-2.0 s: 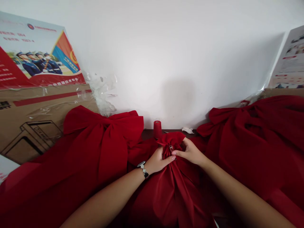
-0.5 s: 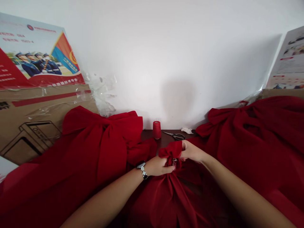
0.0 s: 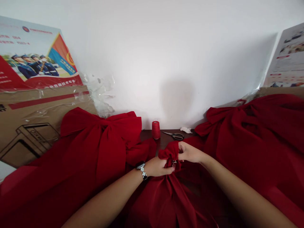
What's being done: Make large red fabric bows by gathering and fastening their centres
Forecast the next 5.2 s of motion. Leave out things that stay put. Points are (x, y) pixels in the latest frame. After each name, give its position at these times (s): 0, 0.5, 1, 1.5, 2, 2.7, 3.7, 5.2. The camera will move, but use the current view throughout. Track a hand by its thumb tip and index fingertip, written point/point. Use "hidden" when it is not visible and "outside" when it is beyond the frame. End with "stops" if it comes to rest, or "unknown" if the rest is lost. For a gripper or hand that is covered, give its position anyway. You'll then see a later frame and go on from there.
red fabric bow with metal clip: (170, 186) (170, 183) (170, 182) (170, 182) (169, 181) (168, 182) (168, 182) (166, 181)
left hand: (173, 170)/(177, 161) (175, 164)/(177, 152) (175, 161)/(176, 150) (177, 166)/(174, 147) (176, 161)/(173, 146) (175, 163)/(176, 148) (175, 161)/(176, 147) (176, 160)/(176, 152)
right hand: (173, 160)/(175, 157) (174, 153)/(178, 152) (174, 152)/(178, 151) (173, 149)/(179, 151) (172, 148)/(177, 151) (176, 152)/(175, 150) (173, 148)/(171, 148) (171, 147)/(178, 153)

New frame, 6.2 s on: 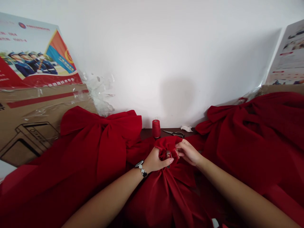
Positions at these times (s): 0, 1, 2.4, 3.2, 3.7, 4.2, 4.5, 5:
red fabric bow with metal clip: (166, 180) (166, 182) (167, 176) (167, 177) (167, 178) (166, 174) stops
sewing needle with red thread: hidden hidden (183, 131) (204, 117) (191, 124) (179, 135) (173, 139) (175, 142)
left hand: (172, 159)/(173, 148) (174, 164)/(177, 156) (174, 156)/(173, 145) (174, 158)/(174, 148) (174, 159)/(173, 153) (170, 149)/(170, 144) (169, 148)/(169, 142) (171, 152)/(171, 143)
right hand: (175, 147)/(179, 148) (173, 154)/(175, 156) (185, 128)/(187, 130) (206, 118)/(207, 120) (191, 127)/(189, 126) (182, 134)/(181, 136) (176, 140)/(174, 140) (175, 139)/(175, 143)

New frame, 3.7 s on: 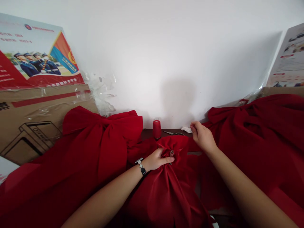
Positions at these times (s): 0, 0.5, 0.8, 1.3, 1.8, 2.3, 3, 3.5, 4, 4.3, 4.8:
sewing needle with red thread: (191, 125) (180, 135) (173, 139) (176, 142) (175, 145) (175, 146) (174, 145) (175, 147) stops
left hand: (174, 159)/(173, 153) (170, 150)/(171, 145) (169, 149)/(170, 143) (172, 153)/(172, 143) (171, 153)/(172, 143) (171, 152)/(173, 146) (170, 150)/(172, 146) (170, 153)/(174, 148) (169, 153)/(174, 149) (170, 154)/(175, 149) (169, 156)/(175, 153)
right hand: (191, 127)/(190, 127) (182, 135)/(182, 136) (177, 140)/(175, 141) (176, 140)/(176, 144) (175, 142)/(176, 146) (175, 142)/(176, 147) (175, 142)/(175, 146) (177, 143)/(176, 148) (176, 143)/(174, 146) (177, 143)/(176, 148) (176, 147)/(177, 152)

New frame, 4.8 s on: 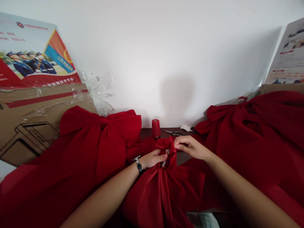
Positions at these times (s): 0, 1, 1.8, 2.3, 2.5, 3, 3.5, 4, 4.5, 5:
left hand: (168, 155)/(174, 152) (167, 153)/(174, 152) (170, 151)/(172, 143) (171, 154)/(173, 147) (172, 157)/(174, 150) (172, 157)/(173, 152) (172, 156)/(175, 147) (173, 156)/(175, 145) (173, 158)/(176, 150) (172, 154)/(172, 148)

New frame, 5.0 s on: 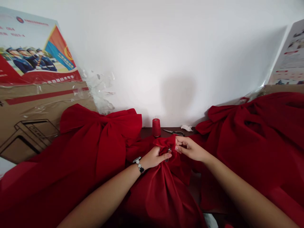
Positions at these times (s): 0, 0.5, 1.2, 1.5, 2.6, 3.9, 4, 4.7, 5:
sewing needle with red thread: (175, 148) (171, 138) hidden hidden (202, 121) (178, 143) (179, 141) (181, 132) (170, 143)
left hand: (172, 153)/(173, 148) (169, 146)/(168, 140) (172, 152)/(172, 150) (173, 151)/(172, 149) (171, 149)/(170, 144) (161, 140)/(161, 134) (160, 139)/(161, 133) (161, 139)/(162, 134) (165, 143)/(168, 139)
right hand: (173, 150)/(176, 150) (173, 140)/(170, 141) (170, 147)/(167, 150) (170, 148)/(169, 152) (202, 123)/(201, 122) (181, 143)/(179, 147) (182, 142)/(180, 145) (183, 134)/(181, 130) (171, 152)/(168, 152)

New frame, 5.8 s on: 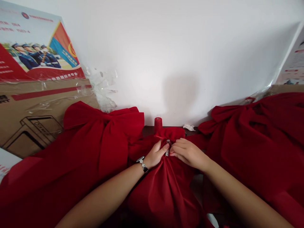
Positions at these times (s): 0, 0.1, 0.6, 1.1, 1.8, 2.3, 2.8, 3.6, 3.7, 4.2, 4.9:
left hand: (169, 144)/(171, 142) (169, 144)/(171, 142) (169, 144)/(169, 137) (168, 143)/(166, 134) (169, 146)/(168, 137) (171, 148)/(170, 142) (172, 148)/(168, 141) (172, 147)/(169, 142) (173, 148)/(170, 143) (172, 148)/(171, 141) (172, 148)/(172, 141)
right hand: (171, 154)/(172, 156) (171, 154)/(172, 155) (172, 153)/(171, 153) (173, 146)/(173, 145) (174, 146)/(175, 150) (173, 145)/(175, 149) (174, 144)/(175, 147) (174, 146)/(175, 148) (174, 146)/(175, 148) (174, 146)/(176, 148) (172, 144)/(175, 147)

